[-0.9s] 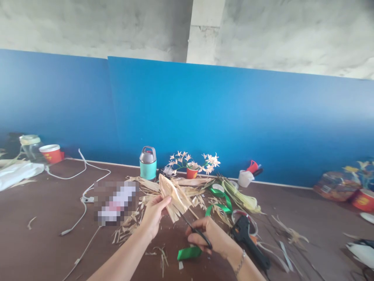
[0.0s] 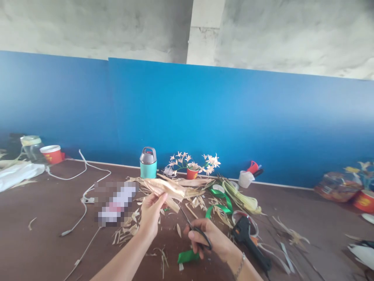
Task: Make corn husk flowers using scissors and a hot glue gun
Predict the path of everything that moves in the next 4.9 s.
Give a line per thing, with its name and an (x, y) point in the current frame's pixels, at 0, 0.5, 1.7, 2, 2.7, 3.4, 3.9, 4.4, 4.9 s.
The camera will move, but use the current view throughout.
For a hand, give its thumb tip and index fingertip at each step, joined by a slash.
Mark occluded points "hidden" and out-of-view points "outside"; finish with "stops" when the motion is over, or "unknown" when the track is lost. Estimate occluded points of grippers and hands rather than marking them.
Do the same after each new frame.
dried corn husk: (165, 190) (166, 191) (166, 191) (166, 190) (167, 191) (171, 192) (172, 193) (173, 193) (169, 190)
black-handled scissors: (191, 226) (191, 226) (192, 227) (192, 228) (192, 229) (195, 233) (196, 233) (196, 234) (194, 232)
right hand: (188, 234)/(185, 237) (187, 234)/(186, 237) (187, 234)/(186, 236) (186, 234)/(186, 235) (185, 238)/(186, 239) (188, 240)/(187, 241) (190, 242)/(189, 243) stops

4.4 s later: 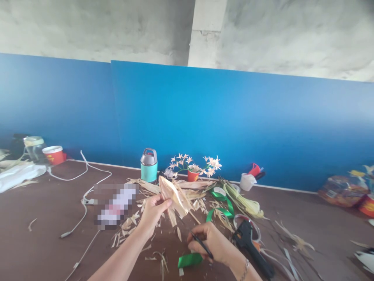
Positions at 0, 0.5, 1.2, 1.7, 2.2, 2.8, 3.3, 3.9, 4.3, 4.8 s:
dried corn husk: (174, 196) (169, 192) (169, 192) (169, 193) (169, 192) (169, 193) (167, 192) (171, 193) stops

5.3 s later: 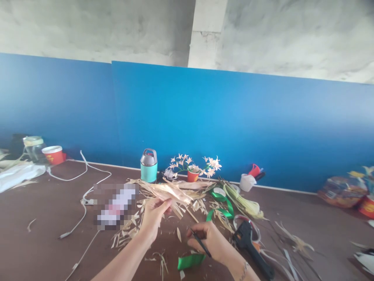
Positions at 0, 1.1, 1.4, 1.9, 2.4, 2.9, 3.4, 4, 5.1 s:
dried corn husk: (171, 194) (170, 194) (168, 194) (170, 196) (170, 196) (172, 198) (171, 200) (164, 189) (167, 192)
left hand: (172, 200)/(172, 202) (174, 202)/(172, 202) (174, 202)/(172, 203) (174, 205)/(174, 206) (175, 206)/(174, 207) (178, 209)/(175, 210) (179, 210)/(178, 209) (168, 199)/(166, 200) (169, 199)/(167, 200)

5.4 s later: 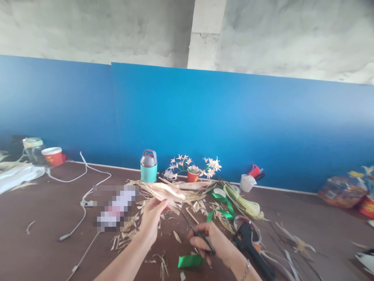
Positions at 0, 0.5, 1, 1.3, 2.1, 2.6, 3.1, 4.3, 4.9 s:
dried corn husk: (167, 193) (168, 194) (170, 196) (175, 201) (172, 204) (165, 195) (177, 206) (165, 195) (159, 192)
black-handled scissors: (196, 233) (195, 234) (195, 234) (194, 233) (194, 232) (194, 231) (204, 216) (200, 221) (196, 233)
left hand: (169, 200)/(168, 202) (172, 203)/(169, 203) (175, 205)/(173, 205) (181, 210)/(179, 212) (182, 212)/(181, 213) (173, 204)/(171, 205) (185, 215)/(184, 212) (170, 202)/(168, 203) (167, 200)/(164, 199)
right hand: (190, 242)/(189, 243) (192, 244)/(189, 244) (189, 244)/(188, 241) (185, 241)/(185, 239) (186, 237)/(186, 239) (186, 238)/(187, 232) (196, 222)/(193, 209) (191, 226)/(193, 221) (190, 244)/(188, 241)

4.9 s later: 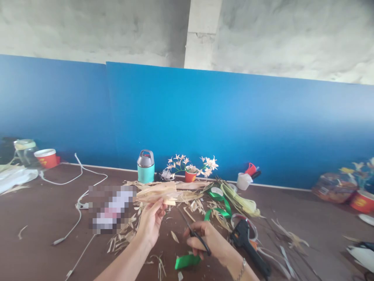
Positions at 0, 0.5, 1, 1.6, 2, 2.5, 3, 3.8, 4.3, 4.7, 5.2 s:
dried corn husk: (157, 193) (174, 203) (170, 204) (163, 196) (175, 206) (177, 208) (169, 202) (154, 186) (168, 193) stops
black-handled scissors: (193, 233) (191, 231) (190, 230) (195, 223) (202, 214) (202, 215) (203, 213) (195, 229) (188, 231) stops
left hand: (164, 200)/(162, 199) (179, 212)/(178, 214) (180, 212)/(180, 214) (173, 207)/(171, 207) (181, 216)/(180, 213) (184, 217)/(183, 216) (176, 208)/(176, 208) (160, 195)/(157, 198) (169, 200)/(167, 209) stops
right hand: (188, 244)/(185, 240) (183, 240)/(183, 237) (180, 236)/(177, 232) (187, 227)/(188, 222) (192, 219)/(195, 208) (191, 219)/(194, 210) (191, 218)/(194, 211) (184, 231)/(186, 230) (181, 238)/(179, 237) stops

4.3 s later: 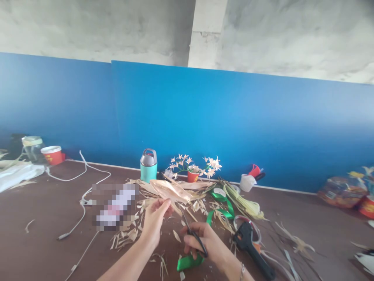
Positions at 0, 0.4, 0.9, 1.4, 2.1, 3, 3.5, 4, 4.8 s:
dried corn husk: (170, 192) (171, 193) (171, 193) (171, 193) (172, 194) (174, 196) (176, 198) (178, 199) (170, 194)
black-handled scissors: (191, 231) (191, 230) (191, 230) (191, 231) (191, 232) (192, 235) stops
right hand: (183, 238)/(181, 237) (183, 236)/(182, 237) (184, 236)/(183, 238) (185, 239)/(184, 240) (185, 242)/(185, 242) (187, 245)/(187, 246) (190, 247)/(188, 249) stops

